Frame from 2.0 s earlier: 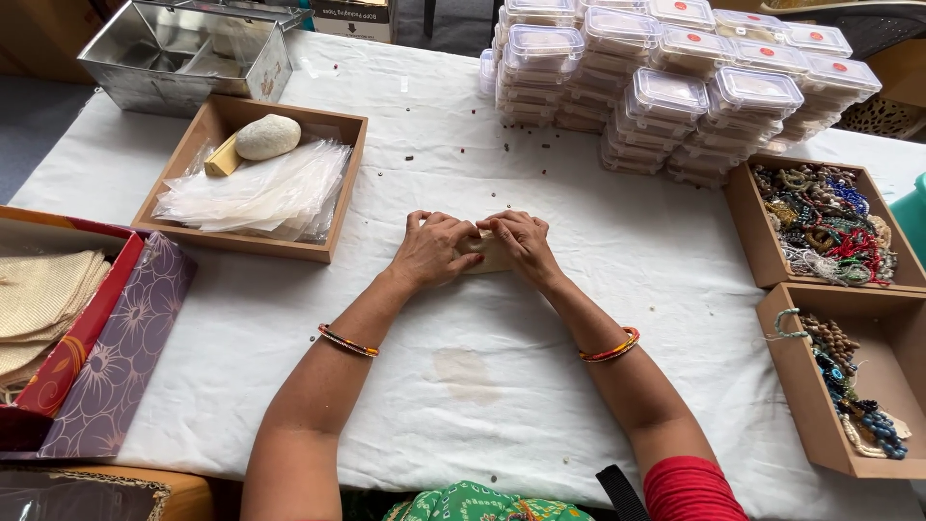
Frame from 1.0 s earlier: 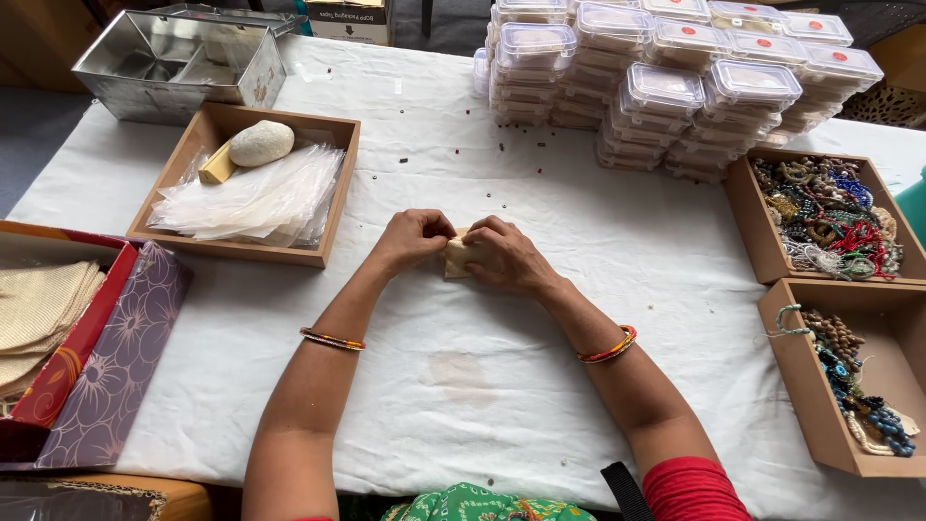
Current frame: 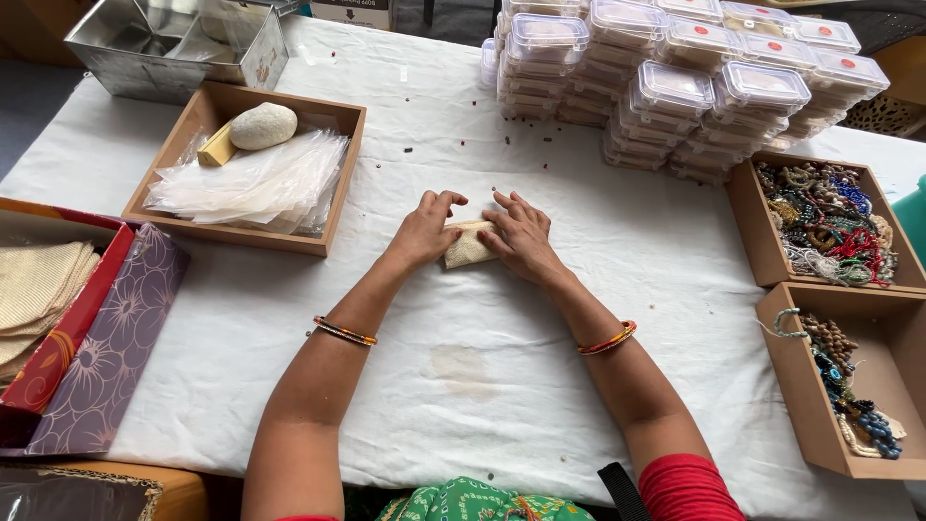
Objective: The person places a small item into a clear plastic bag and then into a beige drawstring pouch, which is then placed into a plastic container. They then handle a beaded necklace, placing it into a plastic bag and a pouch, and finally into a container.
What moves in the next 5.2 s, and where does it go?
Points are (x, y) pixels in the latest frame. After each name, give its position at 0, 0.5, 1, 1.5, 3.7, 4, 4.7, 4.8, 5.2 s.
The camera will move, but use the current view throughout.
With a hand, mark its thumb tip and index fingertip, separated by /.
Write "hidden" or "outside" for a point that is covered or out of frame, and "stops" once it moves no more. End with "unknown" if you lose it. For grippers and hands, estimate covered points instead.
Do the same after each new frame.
beige cloth pouch: (467, 246) (479, 249) (478, 246) (480, 260) (468, 262) (470, 264) (557, 196) (569, 191) (564, 193)
left hand: (463, 232)/(462, 203) (473, 230)/(466, 219) (478, 223)/(472, 192) (471, 224)/(485, 196) unknown
right hand: (478, 234)/(484, 216) (491, 233)/(496, 225) (483, 232)/(477, 224) (480, 235)/(480, 243) (479, 245)/(492, 256) (481, 245)/(493, 256) (580, 193)/(566, 208) (592, 193)/(576, 204) (583, 195)/(576, 201)

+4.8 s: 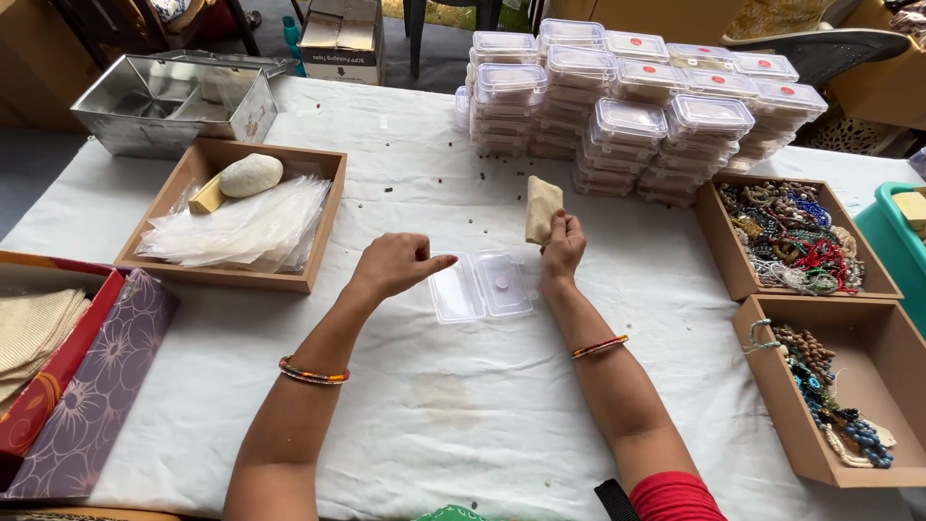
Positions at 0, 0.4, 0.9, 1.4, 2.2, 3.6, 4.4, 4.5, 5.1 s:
beige cloth pouch: (541, 208) (535, 210) (462, 248) (474, 225) (467, 252) (468, 263) hidden hidden hidden
clear plastic container with red sticker: (480, 287) (469, 268) (464, 247) (459, 261) (473, 243) (467, 248) (459, 251) (458, 252) (515, 189)
left hand: (453, 264)/(425, 272) (428, 254)/(439, 250) (431, 255)/(427, 241) (472, 270)/(457, 244) (445, 252)/(447, 215) (470, 291)/(457, 232) (453, 264)/(449, 231) (454, 265)/(451, 230) (462, 276)/(451, 218)
right hand: (563, 209)/(550, 220) (552, 211)/(547, 217) (478, 249)/(479, 238) (489, 235)/(488, 234) (477, 257)/(482, 236) (484, 246)/(522, 201) (472, 268)/(492, 213) (473, 268)/(492, 213) (533, 200)/(532, 185)

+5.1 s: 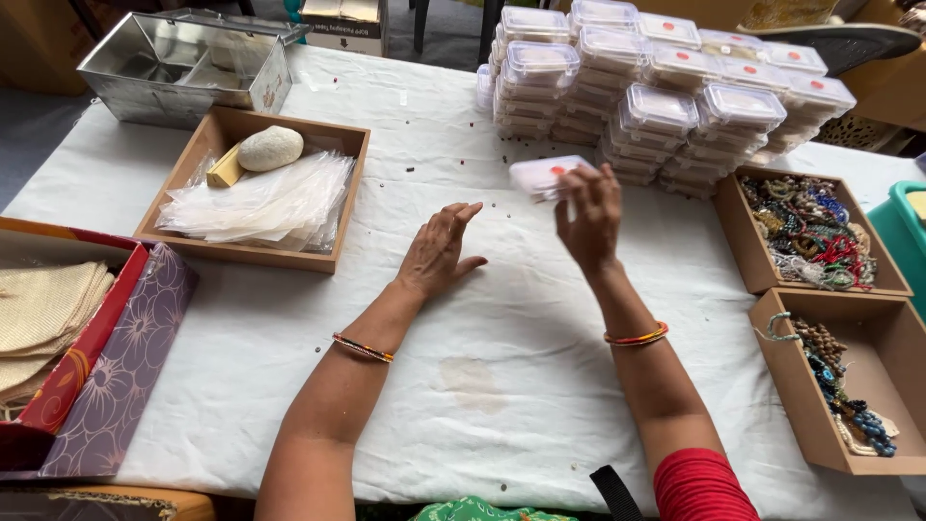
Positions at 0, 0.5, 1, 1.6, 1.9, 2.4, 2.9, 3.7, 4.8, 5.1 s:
clear plastic container with red sticker: (551, 177) (663, 96) (669, 93) stops
brown beaded necklace with pendant: (820, 346) (820, 346) (820, 346) (820, 346) (826, 338) (906, 309) (671, 284) (510, 243) (505, 256) (500, 241)
left hand: (485, 263)/(479, 203) (485, 263)/(478, 232) (486, 262)/(477, 238) (484, 263)/(475, 241) (485, 262)/(477, 242) (486, 261)/(480, 242) (492, 267)/(486, 234) (475, 217)/(476, 231) (489, 225)/(492, 238) (484, 210)/(498, 210)
right hand: (560, 189)/(561, 174) (682, 115)/(680, 103) (700, 113)/(692, 95) (806, 313)/(854, 291) (814, 343)/(822, 326) outside (720, 198)/(704, 202) (548, 190)/(545, 187) (499, 222)/(503, 221) (500, 221)/(488, 229)

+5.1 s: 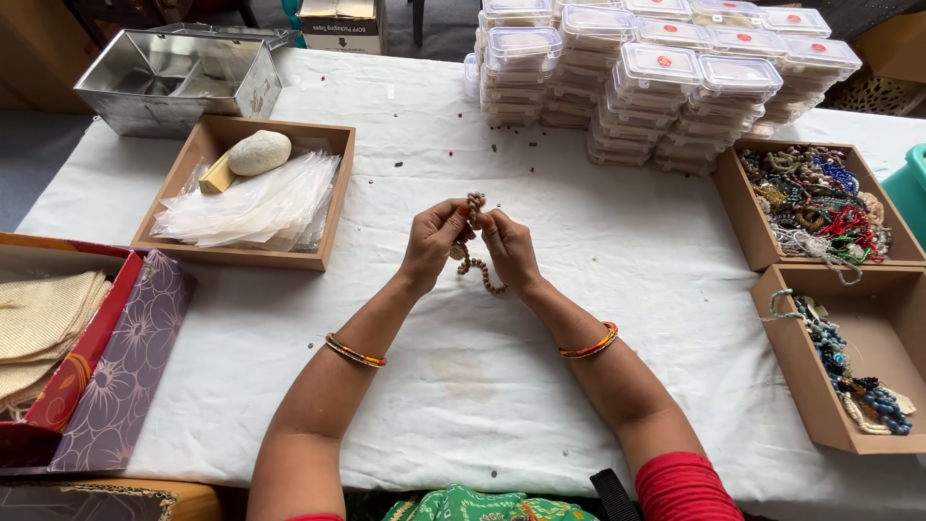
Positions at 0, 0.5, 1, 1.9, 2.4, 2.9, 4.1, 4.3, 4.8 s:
brown beaded necklace with pendant: (473, 240) (473, 251) (448, 216) (456, 216) (450, 221) (453, 217) (468, 234) stops
left hand: (463, 208)/(479, 207) (463, 217)/(464, 238) (441, 197)/(455, 195) (440, 204)/(459, 194) (448, 233)/(448, 213) (443, 203)/(449, 207) (469, 239)/(469, 232) (461, 230)/(467, 227) (460, 224)/(468, 225)
right hand: (484, 217)/(475, 226) (468, 235)/(471, 226) (459, 235)/(454, 232) (462, 232)/(459, 229) (470, 245)/(463, 236) (485, 222)/(489, 214) (485, 216)/(481, 219) (483, 218)/(478, 222) (479, 217)/(481, 215)

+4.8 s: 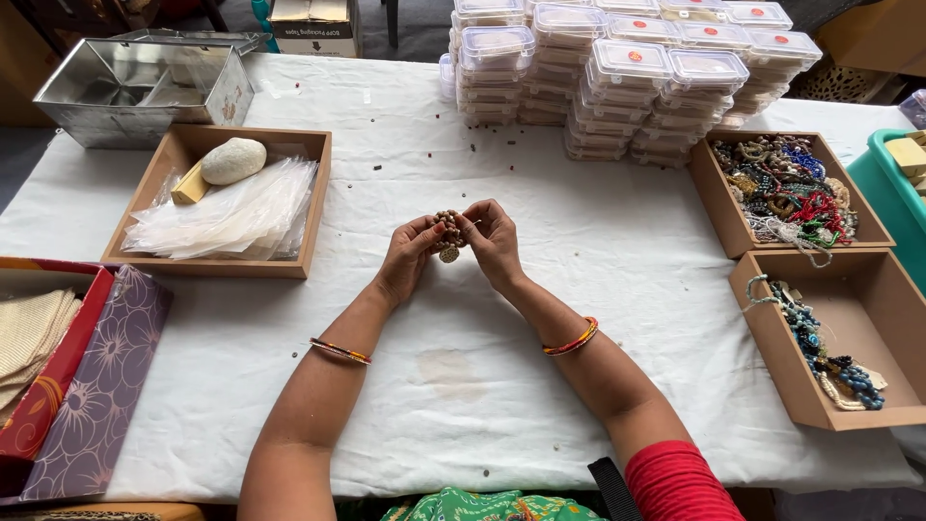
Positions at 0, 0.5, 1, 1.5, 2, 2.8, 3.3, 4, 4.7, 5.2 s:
brown beaded necklace with pendant: (449, 233) (457, 243) (442, 219) (433, 223) (441, 215) (459, 234) (473, 249) (461, 251) (449, 245) (426, 212)
left hand: (441, 224)/(449, 225) (459, 236)/(461, 250) (447, 227)/(445, 215) (436, 223)/(441, 211) (442, 221)/(438, 213) (454, 230)/(457, 223) (470, 237)/(464, 243) (439, 232)/(453, 230) (433, 228)/(444, 233) (421, 204)/(431, 196)
right hand: (460, 217)/(462, 214) (459, 228)/(460, 223) (465, 218)/(445, 218) (438, 265)/(437, 258) (468, 222)/(477, 217) (464, 236)/(466, 202) (478, 220)/(484, 215) (455, 223)/(458, 222) (444, 231)/(447, 222) (439, 240)/(437, 226)

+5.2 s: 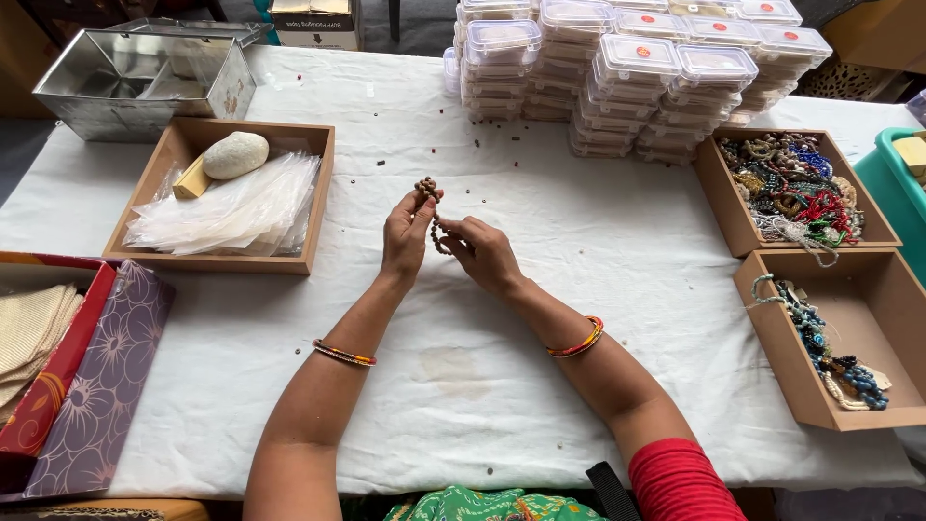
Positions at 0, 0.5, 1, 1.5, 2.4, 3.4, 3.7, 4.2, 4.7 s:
brown beaded necklace with pendant: (433, 207) (452, 246) (445, 212) (449, 242) (449, 230) stops
left hand: (428, 199)/(437, 190) (442, 206)/(451, 240) (444, 224)/(446, 196) (453, 235)/(459, 236) (442, 226)/(443, 226) (447, 218)/(450, 209) (444, 216)/(448, 208) (439, 216)/(442, 211) (450, 223)/(450, 211)
right hand: (445, 235)/(443, 221) (473, 208)/(480, 209) (450, 235)/(449, 216) (460, 224)/(464, 220) (456, 231)/(457, 216) (463, 219)/(462, 210) (467, 218)/(464, 213) (458, 218)/(455, 209) (458, 213)/(452, 206)

